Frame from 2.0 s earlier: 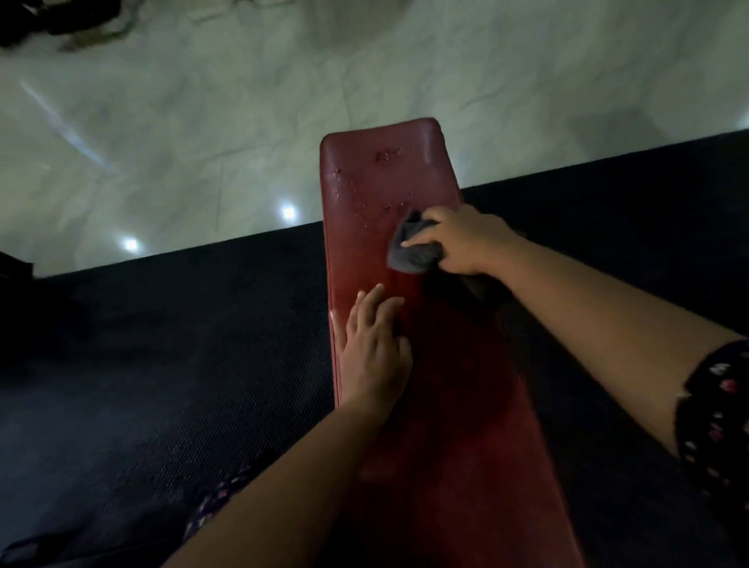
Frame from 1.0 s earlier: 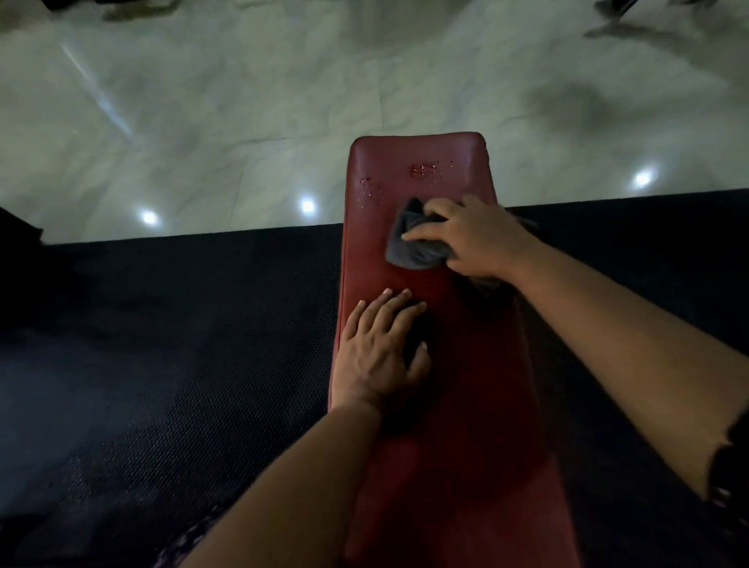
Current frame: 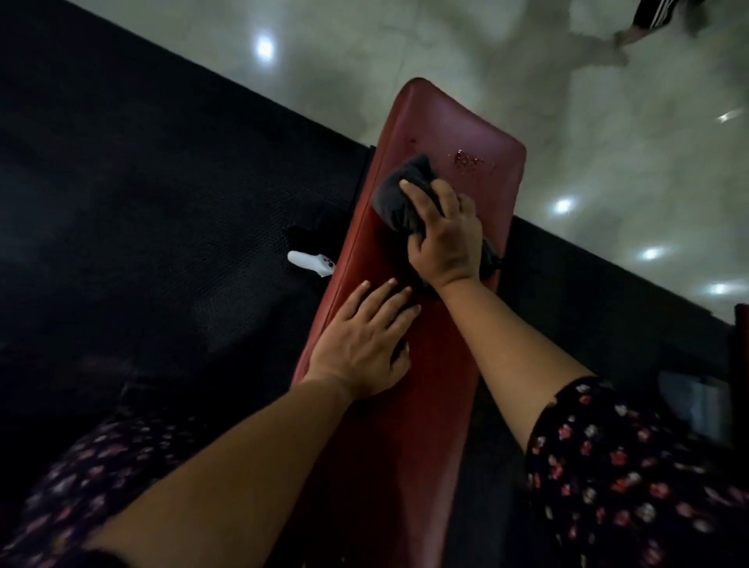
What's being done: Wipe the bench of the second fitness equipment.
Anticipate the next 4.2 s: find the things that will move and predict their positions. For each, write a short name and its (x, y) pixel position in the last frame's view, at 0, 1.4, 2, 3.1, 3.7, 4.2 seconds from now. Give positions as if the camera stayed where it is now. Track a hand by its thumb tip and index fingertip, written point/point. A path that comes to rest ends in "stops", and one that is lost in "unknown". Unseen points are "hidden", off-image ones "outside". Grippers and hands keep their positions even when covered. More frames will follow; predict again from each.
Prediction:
dark gray cleaning cloth: (407, 201) (407, 142) (463, 137) (496, 117) (476, 82) (520, 230)
left hand: (405, 345)/(407, 304) (427, 268)/(418, 223) (420, 270)/(413, 227) (420, 271)/(418, 228) (420, 271)/(416, 227) (419, 270)/(411, 228)
right hand: (422, 234)/(414, 188) (410, 164)/(399, 116) (451, 158)/(462, 119) (481, 116)/(492, 93) (485, 102)/(495, 66) (515, 226)/(530, 212)

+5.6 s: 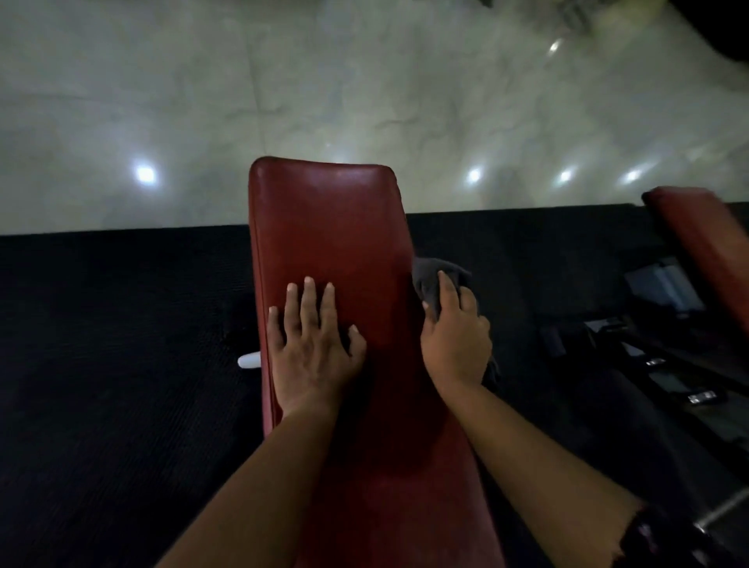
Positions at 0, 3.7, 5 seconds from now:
dark gray cleaning cloth: (439, 283) outside outside
left hand: (352, 324)/(321, 279) (375, 370)/(393, 332) outside
right hand: (429, 305)/(447, 272) outside outside

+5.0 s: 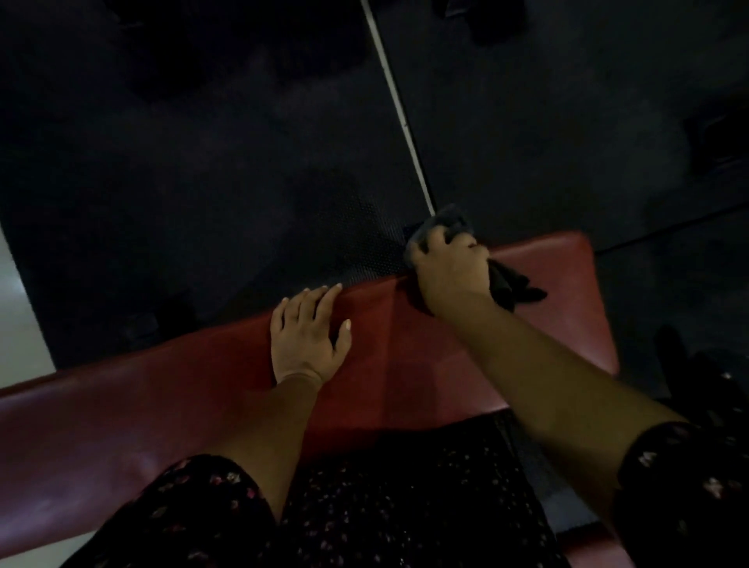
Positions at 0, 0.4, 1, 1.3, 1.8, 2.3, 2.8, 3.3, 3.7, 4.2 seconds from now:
dark gray cleaning cloth: (448, 234) (547, 213) (586, 264) (614, 334) (615, 330) (617, 362) (470, 437) (493, 424) (494, 422) (413, 448)
left hand: (344, 319)/(330, 289) (342, 317)/(326, 288) (501, 311)/(520, 274) (505, 308)/(523, 271) (506, 308)/(522, 271) (512, 323)/(538, 291) (419, 388)/(458, 357) (372, 389)/(405, 372) stops
right hand: (429, 261)/(415, 229) (532, 245)/(535, 209) (587, 241)/(612, 216) (608, 330)/(619, 301) (610, 339)/(629, 299) (620, 366)/(643, 344) (472, 437)/(502, 417) (483, 422)/(529, 423) (489, 423)/(533, 418) (394, 443)/(443, 433)

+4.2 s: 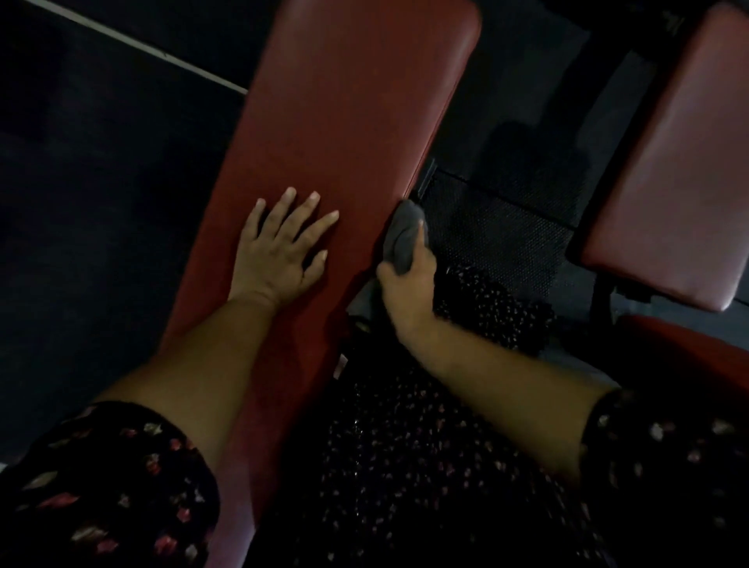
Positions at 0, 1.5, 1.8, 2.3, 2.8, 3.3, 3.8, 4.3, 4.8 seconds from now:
dark gray cleaning cloth: (396, 252) (366, 357) (325, 416) (325, 405) (304, 457) (308, 451) (310, 451) (314, 448) (299, 494)
left hand: (320, 246)/(328, 208) (259, 415)/(260, 380) (227, 471)/(219, 439) (223, 493)/(213, 461) (223, 489)/(213, 459) (221, 491)/(211, 461) (222, 490)/(211, 460) (223, 488)/(212, 460) (224, 487)/(211, 468)
right hand: (375, 262)/(407, 219) (355, 361)/(383, 314) (303, 440)/(341, 384) (316, 403)/(363, 360) (296, 457)/(342, 409) (298, 449)/(341, 397) (302, 446)/(341, 394) (304, 444)/(340, 396) (292, 489)/(325, 436)

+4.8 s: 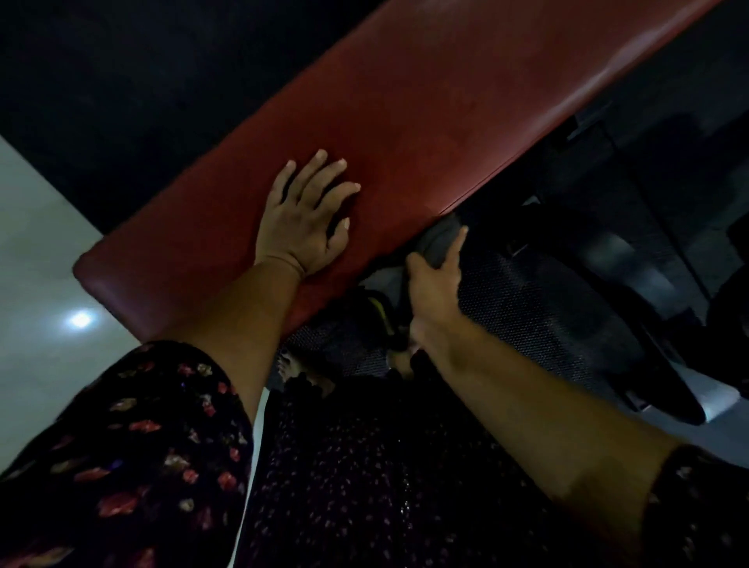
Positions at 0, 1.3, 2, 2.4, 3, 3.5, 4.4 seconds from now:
dark gray cleaning cloth: (404, 272) (282, 372) (130, 479) (230, 387) (127, 325) (95, 337) (174, 170)
left hand: (342, 213)/(348, 178) (233, 319)/(235, 278) (166, 295)/(139, 250) (130, 304)/(113, 255) (126, 393)/(102, 369) (244, 404)/(224, 362) (223, 328)/(133, 268)
right hand: (409, 254)/(464, 226) (274, 362)/(330, 333) (157, 518)/(103, 469) (232, 429)/(228, 412) (167, 326)/(133, 338) (108, 333)/(99, 350) (194, 184)/(148, 153)

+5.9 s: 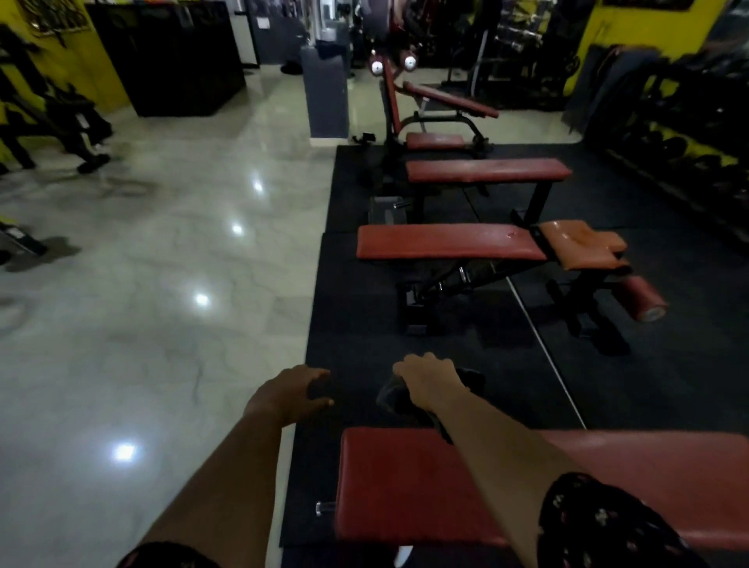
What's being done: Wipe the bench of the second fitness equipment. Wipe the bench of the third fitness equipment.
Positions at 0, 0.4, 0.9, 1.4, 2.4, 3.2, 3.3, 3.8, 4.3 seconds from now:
dark gray cleaning cloth: (404, 396) (316, 410) (93, 438) (151, 371) (234, 233) (351, 217) (364, 207) (389, 218) (400, 213)
left hand: (328, 400)/(324, 368) (228, 420)/(231, 390) (1, 445)/(15, 409) (42, 387)/(55, 360) (202, 226)/(213, 216) (320, 202)/(333, 195) (331, 199)/(343, 191) (358, 209)/(365, 203) (362, 211)/(366, 208)
right hand: (414, 384)/(400, 375) (320, 395)/(310, 382) (107, 424)/(101, 410) (161, 357)/(160, 345) (246, 229)/(248, 224) (358, 214)/(363, 211) (373, 206)/(377, 202) (395, 219)/(399, 214) (404, 214)/(405, 212)

